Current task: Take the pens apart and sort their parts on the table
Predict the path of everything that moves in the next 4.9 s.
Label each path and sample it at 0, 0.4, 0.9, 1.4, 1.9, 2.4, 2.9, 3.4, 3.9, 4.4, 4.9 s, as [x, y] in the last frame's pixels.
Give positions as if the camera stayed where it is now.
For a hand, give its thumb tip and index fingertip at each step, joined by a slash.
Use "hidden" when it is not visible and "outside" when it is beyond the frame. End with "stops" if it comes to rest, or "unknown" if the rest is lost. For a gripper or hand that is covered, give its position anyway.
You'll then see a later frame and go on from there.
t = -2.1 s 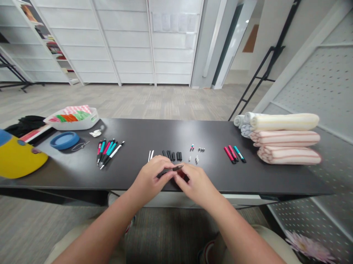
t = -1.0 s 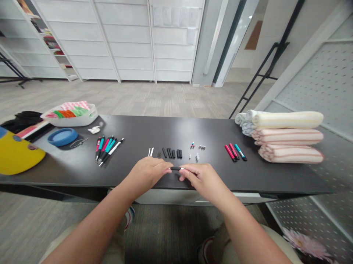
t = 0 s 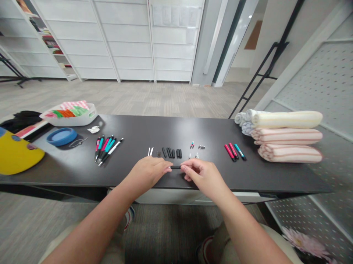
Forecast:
white pen barrel: [169, 167] [167, 167] [167, 166] [168, 166] [172, 171] [166, 174] [172, 180] [165, 180] [131, 162] [153, 160] [169, 161]
silver pen tip: [182, 167] [198, 152] [205, 148] stops
black rubber pen grip: [176, 167] [176, 166] [176, 165] [176, 165] [178, 170] [176, 174] [180, 179] [177, 180] [180, 167] [187, 155] [186, 153]
thin black pen tube: hidden hidden hidden hidden hidden [172, 174] [172, 177] [171, 180] [142, 157] [162, 155] [176, 159]
left hand: [170, 169]/[172, 166] [169, 168]/[170, 165] [169, 168]/[170, 165] [170, 170]/[171, 165] [171, 174]/[168, 173] [167, 178]/[162, 177] [166, 183]/[163, 185] [165, 184]/[158, 184] [134, 164]/[131, 171] [153, 164]/[152, 166] [169, 163]/[173, 156]
right hand: [182, 168]/[181, 167] [200, 156]/[197, 156] [207, 150]/[206, 147] [197, 156]/[194, 154] [177, 172]/[175, 174] [176, 177]/[174, 177] [172, 182]/[174, 184] [173, 184]/[173, 184] [179, 170]/[178, 174] [187, 160]/[183, 156] [185, 154]/[184, 154]

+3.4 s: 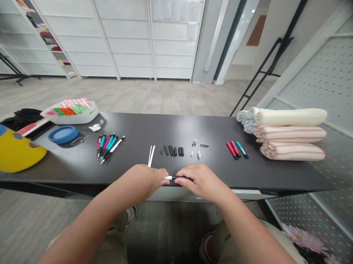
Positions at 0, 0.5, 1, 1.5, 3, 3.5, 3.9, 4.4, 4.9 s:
white pen barrel: [168, 177] [134, 159] [155, 158] [171, 158] [158, 148] [161, 150] [162, 151] [170, 162] [170, 167]
black rubber pen grip: [180, 177] [183, 165] [189, 153] [188, 150] [174, 158] [174, 159] [174, 159] stops
thin black pen tube: [174, 177] [144, 155] [165, 153] [178, 157] [164, 142] [168, 145] [169, 146] [176, 161] [179, 166]
left hand: [167, 182]/[160, 181] [136, 161]/[133, 169] [155, 162]/[154, 164] [171, 161]/[175, 154] [160, 150]/[161, 153] [163, 152]/[162, 157] [164, 153]/[164, 155] [169, 165]/[170, 162] [169, 171]/[167, 169]
right hand: [175, 181]/[175, 181] [181, 168]/[180, 171] [189, 157]/[186, 153] [187, 152]/[186, 152] [178, 159]/[175, 158] [176, 167]/[174, 165] [176, 166]/[174, 165] [177, 164]/[177, 160] [180, 169]/[178, 171]

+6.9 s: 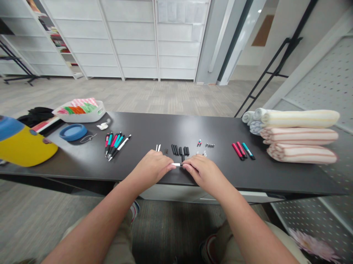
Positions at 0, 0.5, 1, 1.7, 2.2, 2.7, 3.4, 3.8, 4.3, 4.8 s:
white pen barrel: [175, 165] [176, 165] [176, 164] [159, 155] [167, 161] [148, 153] [142, 151] [144, 152] [140, 150] [139, 151]
thin black pen tube: [183, 165] [183, 165] [184, 164] [187, 159] [187, 160] [188, 155] [170, 153] [170, 153] [172, 149] hidden
white ink refill: hidden hidden hidden [173, 158] [174, 160] [157, 151] [149, 147] [150, 149] [147, 148] [146, 148]
left hand: [175, 167]/[171, 168] [175, 167]/[171, 168] [174, 166]/[171, 167] [159, 157]/[159, 156] [169, 164]/[169, 161] [149, 154]/[151, 154] [146, 152]/[147, 153] [147, 154]/[148, 155] [142, 151]/[143, 151] [143, 152]/[143, 154]
right hand: [184, 167]/[183, 166] [186, 165]/[184, 168] [186, 166]/[184, 168] [190, 161]/[188, 160] [189, 163]/[186, 161] [192, 158]/[189, 156] [171, 156]/[170, 158] [170, 154]/[171, 155] [173, 152]/[172, 151] [165, 155]/[163, 153]

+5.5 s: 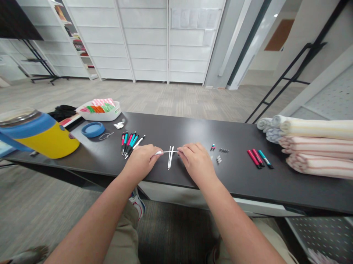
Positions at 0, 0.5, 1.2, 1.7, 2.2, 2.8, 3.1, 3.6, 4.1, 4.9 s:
white pen barrel: [159, 153] [153, 151] [153, 147] [161, 150] [171, 158] [183, 156] [184, 155] [181, 154] [176, 146] [181, 150]
white ink refill: [168, 152] [164, 150] [160, 156] [169, 153] stops
small pen clicker piece: hidden hidden hidden hidden hidden hidden hidden hidden [185, 162] [221, 162]
left hand: [161, 153]/[161, 154] [157, 151]/[155, 145] [154, 148]/[154, 153] [162, 151]/[165, 154] [169, 159]/[172, 158] [185, 159]/[183, 153] [185, 158]/[183, 154] [183, 154]/[180, 151] [177, 145]/[174, 143] [181, 148]/[182, 146]
right hand: [180, 153]/[178, 150] [169, 160]/[171, 164] [181, 160]/[174, 155] [182, 160]/[174, 155] [177, 163]/[175, 156] [188, 164]/[186, 163] [188, 165]/[185, 162] [186, 166]/[185, 161] [186, 163]/[185, 165] [225, 167]/[222, 168]

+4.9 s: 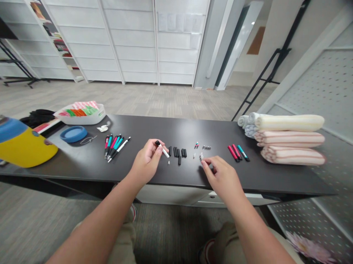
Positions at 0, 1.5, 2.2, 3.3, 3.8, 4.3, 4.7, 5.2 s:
white pen barrel: [163, 150] [181, 162] [174, 151] [165, 160] [179, 162] [190, 163] stops
small pen clicker piece: [202, 159] [189, 162] [199, 165] [196, 166] [207, 165] [204, 164] stops
left hand: [162, 147]/[164, 146] [185, 165]/[184, 162] [175, 154]/[180, 152] [171, 163]/[170, 161] [184, 164]/[183, 164] [189, 162]/[195, 162] [192, 162]/[192, 161] [190, 163]/[191, 164]
right hand: [205, 163]/[203, 165] [193, 161]/[190, 164] [203, 166]/[202, 167] [199, 166]/[199, 167] [210, 166]/[208, 167] [208, 165]/[206, 163] stops

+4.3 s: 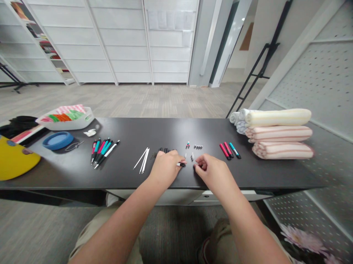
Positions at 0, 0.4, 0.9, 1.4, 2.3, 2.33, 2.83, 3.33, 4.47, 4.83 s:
white pen barrel: [180, 164] [180, 164] [179, 166] [180, 167] [183, 171] [183, 172] [224, 154] [219, 151] [230, 158] [230, 158]
left hand: [180, 163]/[186, 163] [183, 163]/[183, 162] [181, 165]/[182, 165] [182, 166]/[184, 166] [180, 168]/[182, 168] [181, 168]/[183, 167] [182, 164]/[184, 154] [181, 168]/[183, 167] [193, 185]/[190, 183] [193, 185]/[190, 182]
right hand: [199, 166]/[197, 164] [199, 165]/[196, 164] [199, 165]/[195, 164] [197, 164]/[196, 162] [184, 178]/[184, 169] [184, 177]/[184, 170] [227, 159]/[225, 154] [224, 156]/[225, 158] outside outside

